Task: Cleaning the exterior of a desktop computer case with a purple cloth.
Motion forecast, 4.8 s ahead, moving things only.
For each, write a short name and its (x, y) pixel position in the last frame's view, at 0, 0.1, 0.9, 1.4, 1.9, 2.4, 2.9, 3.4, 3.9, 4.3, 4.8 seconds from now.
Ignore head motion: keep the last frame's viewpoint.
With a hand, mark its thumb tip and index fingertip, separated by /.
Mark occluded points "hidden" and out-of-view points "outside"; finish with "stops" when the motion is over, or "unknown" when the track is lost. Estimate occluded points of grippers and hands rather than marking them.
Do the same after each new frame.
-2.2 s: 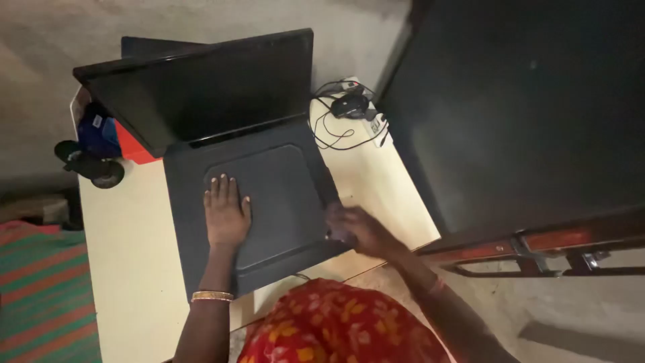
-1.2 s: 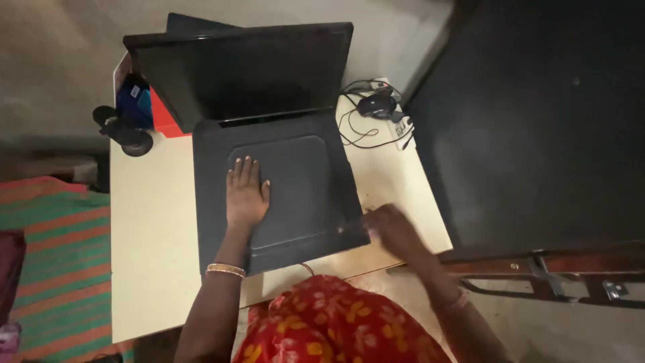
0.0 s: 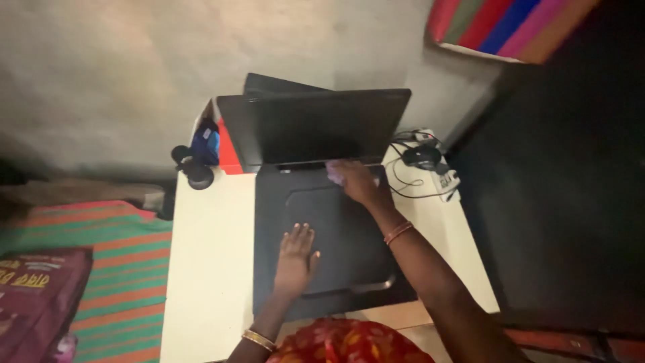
black desktop computer case: (336, 240) (336, 240) (341, 253) (320, 271) (292, 285) (318, 245) (331, 252) stops
purple cloth: (336, 172) (338, 171) (406, 224) (366, 208) (321, 208) (302, 174) (313, 183) (335, 181) (317, 184) (319, 180) (268, 182)
left hand: (316, 251)/(309, 229) (318, 252)/(311, 230) (277, 253)/(263, 241) (258, 312)/(242, 304) (245, 355)/(230, 347) (338, 335)/(316, 317) (307, 240)/(303, 222) (326, 223)/(311, 197) (308, 201)/(322, 191) (306, 195)/(318, 183) (271, 198)/(275, 182)
right hand: (345, 174)/(334, 164) (337, 175)/(329, 166) (407, 223)/(406, 214) (366, 218)/(361, 199) (323, 216)/(313, 199) (303, 177)/(295, 173) (317, 186)/(304, 174) (333, 189)/(333, 170) (341, 201)/(341, 187) (334, 204)/(332, 187) (348, 240)/(347, 221)

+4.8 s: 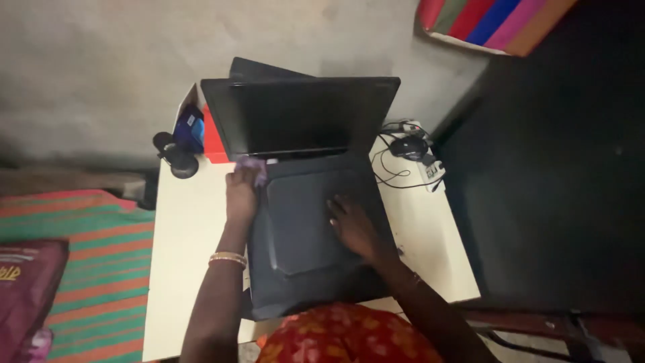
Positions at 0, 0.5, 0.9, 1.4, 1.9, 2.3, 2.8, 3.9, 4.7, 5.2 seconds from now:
purple cloth: (252, 168) (253, 184) (263, 241) (259, 205) (255, 175) (268, 240) (283, 178) (367, 162) (364, 174) (398, 281)
left hand: (255, 184)/(258, 168) (248, 199)/(255, 182) (258, 257)/(264, 238) (261, 223)/(261, 206) (254, 193)/(261, 179) (265, 261)/(273, 242) (294, 198)/(271, 170) (289, 193)/(283, 175) stops
right hand: (334, 221)/(332, 203) (338, 238)/(336, 220) (339, 242)/(333, 225) (341, 244)/(335, 227) (345, 254)/(338, 230) (342, 242)/(338, 226) (293, 180)/(286, 156) (371, 172)/(365, 171) (369, 183)/(366, 180) (392, 276)/(387, 272)

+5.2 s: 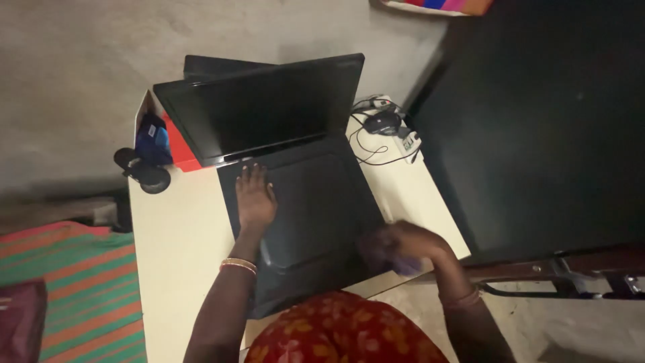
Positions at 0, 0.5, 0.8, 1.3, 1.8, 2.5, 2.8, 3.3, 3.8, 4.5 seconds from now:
purple cloth: (391, 254) (311, 221) (325, 165) (313, 190) (284, 204) (255, 175) (273, 164) (329, 153) (320, 161) (297, 172)
left hand: (269, 184)/(261, 165) (269, 183)/(260, 164) (268, 183)/(258, 164) (303, 214)/(294, 186) (299, 243)/(289, 216) (282, 229)/(263, 207) (280, 229)/(263, 207) (280, 217)/(257, 196) (279, 219)/(258, 200) (294, 194)/(290, 170)
right hand: (385, 250)/(379, 247) (326, 227)/(314, 223) (326, 178)/(319, 171) (319, 213)/(308, 202) (298, 208)/(290, 199) (265, 188)/(248, 183) (286, 173)/(271, 165) (339, 170)/(325, 159) (325, 180)/(307, 176) (346, 196)/(345, 184)

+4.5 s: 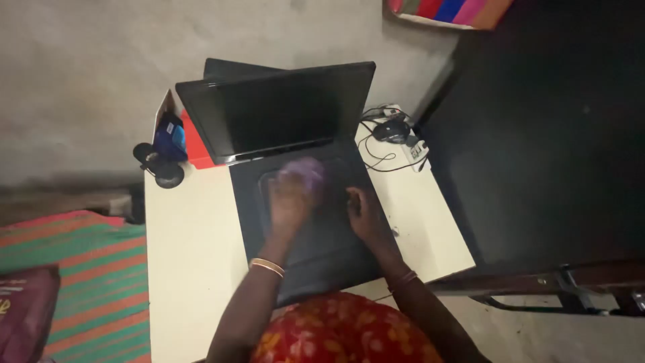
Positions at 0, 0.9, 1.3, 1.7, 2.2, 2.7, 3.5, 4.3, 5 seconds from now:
purple cloth: (303, 176) (284, 213) (280, 211) (276, 213) (275, 231) (270, 217) (275, 187) (318, 241) (241, 247)
left hand: (299, 197)/(297, 174) (275, 229)/(274, 212) (274, 226)/(271, 205) (268, 230)/(268, 210) (269, 247)/(267, 225) (264, 235)/(261, 212) (277, 203)/(269, 185) (314, 260)/(315, 237) (237, 267)/(228, 244)
right hand: (350, 202)/(350, 190) (337, 204)/(334, 189) (339, 206)/(335, 189) (338, 208)/(334, 190) (338, 208)/(334, 190) (337, 209)/(334, 192) (332, 211)/(329, 194) stops

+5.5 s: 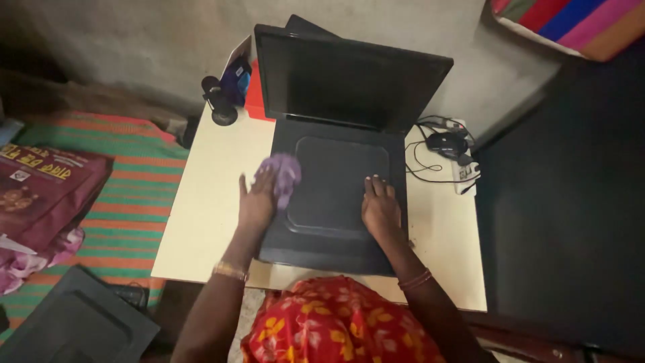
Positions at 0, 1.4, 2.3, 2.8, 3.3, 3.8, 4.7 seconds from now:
purple cloth: (281, 175) (299, 173) (334, 124) (401, 147) (384, 257) (398, 150) (307, 211)
left hand: (273, 192)/(274, 170) (298, 223)/(276, 194) (296, 225)/(286, 200) (294, 222)/(286, 201) (292, 218)/(284, 193) stops
right hand: (365, 195)/(368, 179) (301, 185)/(290, 182) (335, 135)/(328, 128) (393, 153)/(393, 145) (389, 263)/(386, 260) (396, 158)/(388, 148) (320, 222)/(304, 213)

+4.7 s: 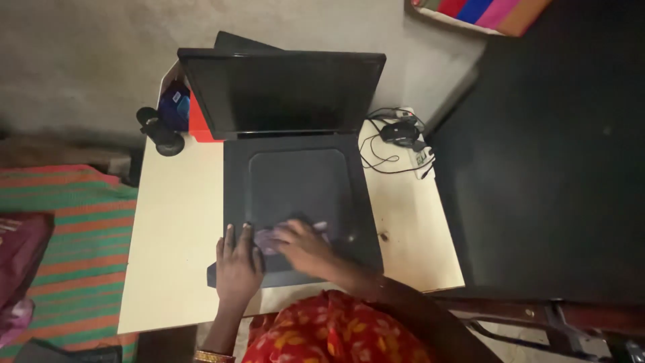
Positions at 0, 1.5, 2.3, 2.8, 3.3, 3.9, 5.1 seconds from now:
purple cloth: (272, 239) (262, 214) (251, 187) (248, 169) (330, 140) (368, 251) (348, 197)
left hand: (255, 248)/(247, 227) (252, 256)/(240, 232) (250, 257)/(240, 236) (254, 255)/(251, 237) (252, 254)/(250, 237) (285, 242)/(285, 219) (339, 199)/(352, 197)
right hand: (287, 247)/(269, 241) (283, 219)/(257, 219) (265, 189)/(244, 192) (257, 177)/(248, 178) (343, 150)/(321, 138) (359, 237)/(346, 226) (352, 235)/(351, 232)

